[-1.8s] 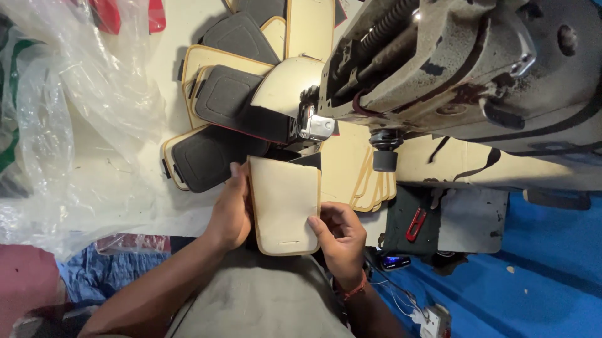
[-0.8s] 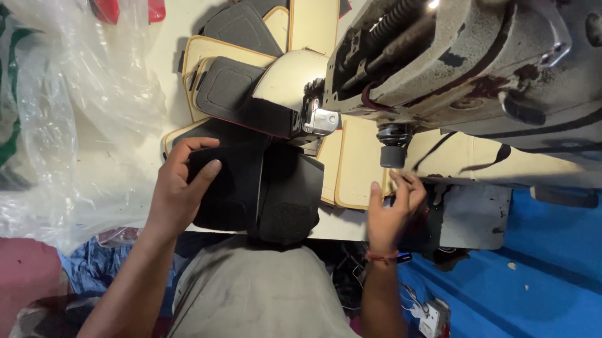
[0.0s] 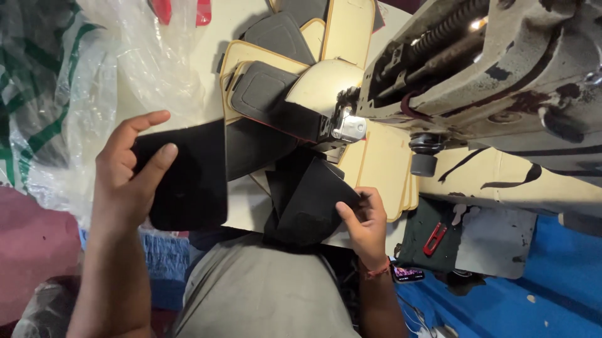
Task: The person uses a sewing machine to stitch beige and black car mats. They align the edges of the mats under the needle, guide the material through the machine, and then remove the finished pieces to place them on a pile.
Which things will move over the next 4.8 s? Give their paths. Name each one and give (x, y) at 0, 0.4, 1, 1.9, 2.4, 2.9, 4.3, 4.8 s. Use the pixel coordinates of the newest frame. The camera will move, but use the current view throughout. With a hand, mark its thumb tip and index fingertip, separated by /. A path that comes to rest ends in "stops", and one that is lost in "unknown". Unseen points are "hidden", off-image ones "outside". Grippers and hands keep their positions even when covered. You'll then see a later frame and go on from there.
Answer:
beige mat panel with tan edge: (386, 174) (386, 174) (386, 174) (393, 200) (309, 206) (305, 202) (300, 163) (299, 161)
black mat panel: (183, 177) (300, 205) (489, 231) (500, 229) stops
black mat panel: (315, 202) (328, 201) (324, 200) (308, 204) hidden hidden hidden hidden
left hand: (177, 152)/(174, 120) (270, 180)/(267, 162) (320, 208)/(308, 169) (295, 191)/(289, 180) (286, 182)/(305, 176) (296, 188)/(304, 172) (288, 142)/(294, 127) (290, 136)/(296, 123)
right hand: (338, 204)/(348, 195) (332, 222)/(341, 196) (497, 234)/(517, 240) (404, 214)/(410, 203) (333, 224)/(346, 209) (330, 223)/(346, 213) (506, 220)/(528, 218) (528, 223)/(555, 222)

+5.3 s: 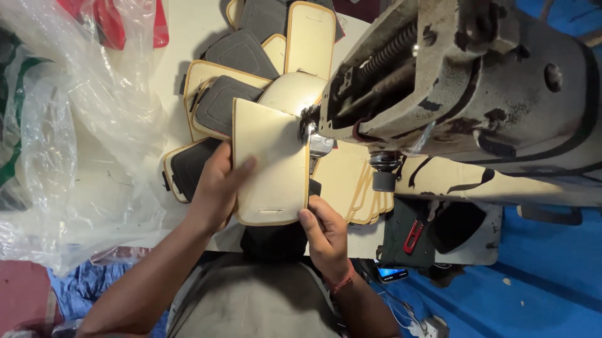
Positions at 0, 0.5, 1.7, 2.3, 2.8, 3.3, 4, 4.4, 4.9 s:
beige mat panel with tan edge: (271, 164) (268, 154) (273, 93) (233, 127) (241, 147) (243, 137) (245, 132) (247, 155) (262, 175)
left hand: (255, 162)/(258, 145) (258, 185)/(262, 164) (268, 129)/(269, 106) (265, 159)/(265, 151) (272, 168)/(272, 161) (275, 155)/(275, 150) (271, 146)/(274, 146) (268, 153)/(282, 158) (294, 188)/(309, 208)
right hand: (304, 212)/(295, 209) (297, 214)/(288, 222) (306, 165)/(291, 174) (287, 210)/(275, 214) (284, 213)/(277, 217) (283, 213)/(276, 217) (282, 214)/(277, 218) (285, 217)/(282, 216) (286, 225)/(290, 201)

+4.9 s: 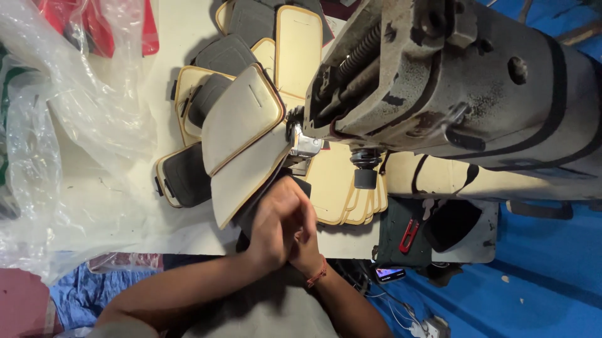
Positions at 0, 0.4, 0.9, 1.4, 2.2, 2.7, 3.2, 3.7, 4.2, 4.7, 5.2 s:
beige mat panel with tan edge: (248, 177) (265, 162) (258, 183) (254, 180) (257, 174) (256, 162) (256, 141) (256, 115) (254, 82) (234, 68) (233, 88)
left hand: (279, 189)/(295, 208) (264, 149)/(261, 127) (253, 153)/(255, 134) (251, 148)/(253, 130) (252, 164)/(248, 129) (257, 171)/(243, 132) (255, 157)/(234, 119) (256, 132)/(231, 95) (255, 98)/(230, 62) (238, 100)/(221, 71) (249, 189)/(244, 192)
right hand: (277, 227)/(280, 203) (274, 214)/(269, 208) (281, 229)/(264, 216) (276, 223)/(260, 213) (286, 224)/(271, 216) (289, 220)/(274, 227) (291, 201)/(277, 208) (298, 186)/(286, 190) (498, 202)/(518, 199) (495, 200)/(517, 195) (493, 199)/(511, 197)

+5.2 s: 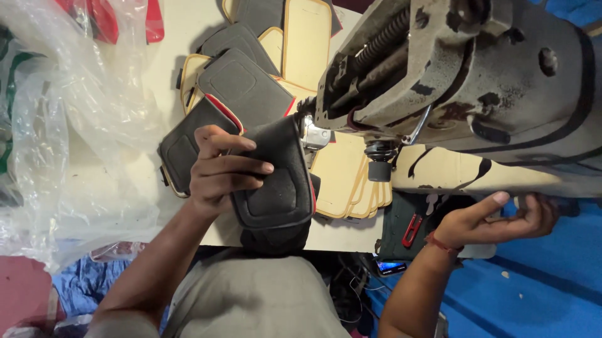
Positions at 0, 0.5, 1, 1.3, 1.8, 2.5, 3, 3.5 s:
beige mat panel with tan edge: (246, 76) (245, 98) (274, 89) stops
beige mat panel with tan edge: (339, 176) (339, 176) (339, 176) (337, 182) (286, 232) (269, 212) (261, 211) (267, 199)
black mat panel: (280, 204) (280, 204) (280, 204) (281, 207) (277, 181) hidden hidden hidden
left hand: (261, 182)/(256, 185) (242, 112)/(226, 104) (255, 186)/(242, 182) (265, 211)/(251, 188) (265, 194)/(270, 178) (258, 191)/(260, 171) stops
right hand: (506, 196)/(524, 193) (458, 200)/(481, 199) (327, 194)/(360, 185) (344, 192)/(356, 186) (336, 230)/(342, 219) (316, 226)/(323, 220) (314, 220)/(310, 212) (305, 217)/(297, 223)

